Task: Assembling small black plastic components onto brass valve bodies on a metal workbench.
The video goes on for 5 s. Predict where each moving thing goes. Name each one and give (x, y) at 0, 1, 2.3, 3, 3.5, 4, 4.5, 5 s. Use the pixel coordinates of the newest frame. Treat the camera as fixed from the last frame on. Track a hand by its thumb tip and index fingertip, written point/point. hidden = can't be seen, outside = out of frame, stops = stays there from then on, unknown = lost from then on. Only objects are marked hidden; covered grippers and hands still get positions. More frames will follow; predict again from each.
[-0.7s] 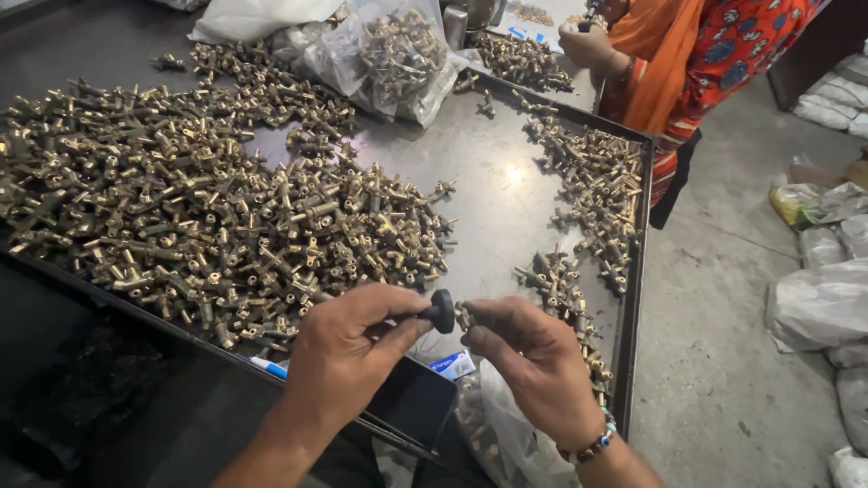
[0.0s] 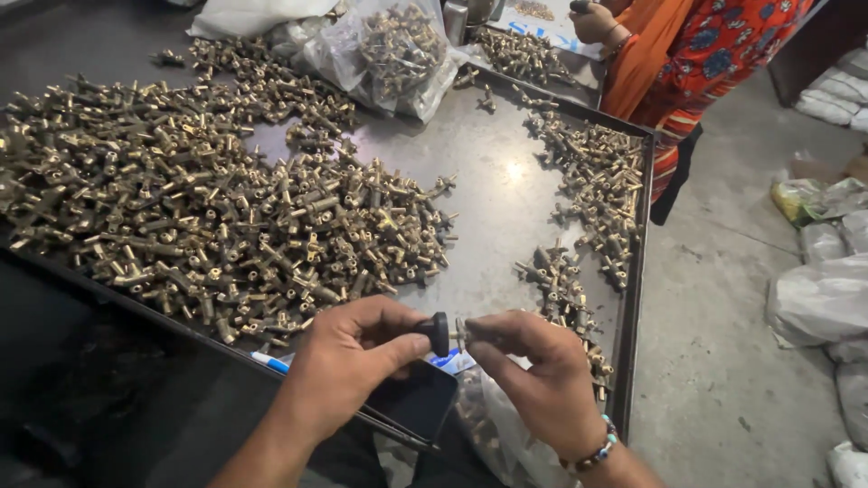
black plastic knob-shaped piece: (437, 332) (407, 321) (450, 310) (446, 330) (376, 293) (393, 327) (419, 317) (407, 298)
brass valve body: (469, 333) (520, 321) hidden hidden hidden hidden hidden hidden
brass valve body: hidden hidden (482, 318) (471, 333) (481, 250) hidden hidden hidden
brass valve body: hidden hidden hidden hidden hidden (548, 257) (535, 251) (443, 282)
left hand: (421, 344)/(427, 331) (401, 341)/(397, 324) (433, 326)/(431, 300) (429, 345)/(432, 331) (369, 314)/(358, 295) (379, 340)/(375, 322) (405, 331)/(400, 313) (391, 310)/(385, 290)
right hand: (476, 350)/(475, 329) (514, 302)/(505, 306) (497, 311)/(483, 311) (474, 336)/(467, 339) (487, 243)/(468, 239) (536, 262)/(549, 252) (523, 255)/(523, 247) (447, 285)/(441, 267)

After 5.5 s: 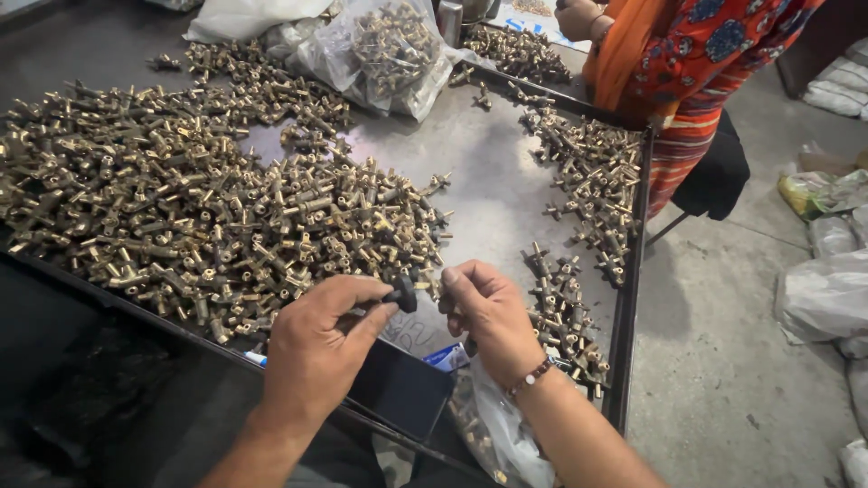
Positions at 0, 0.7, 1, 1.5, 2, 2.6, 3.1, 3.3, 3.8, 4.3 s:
black plastic knob-shaped piece: (403, 293) (403, 304) (412, 306) (370, 314) (420, 307) (441, 328) (444, 335) (370, 286) (373, 317) (395, 311)
brass valve body: (442, 290) (434, 297) (441, 306) (544, 225) (477, 152) stops
brass valve body: hidden hidden hidden hidden (511, 263) (463, 328) (465, 338) (473, 278) hidden hidden
brass valve body: hidden hidden hidden hidden hidden hidden hidden hidden (583, 260) (500, 265)
left hand: (390, 309)/(384, 290) (387, 310)/(394, 300) (392, 324)/(393, 302) (359, 321)/(353, 304) (406, 321)/(401, 301) (424, 336)/(423, 313) (420, 342)/(421, 323) (366, 311)/(359, 291) (360, 322)/(355, 307) (381, 323)/(377, 302)
right hand: (452, 271)/(446, 289) (435, 303)/(434, 293) (439, 295)/(437, 309) (510, 244)/(529, 216) (504, 281)/(503, 268) (462, 343)/(454, 321) (473, 336)/(465, 349) (475, 286)/(464, 288) (553, 266)/(577, 260) (508, 273)/(508, 255)

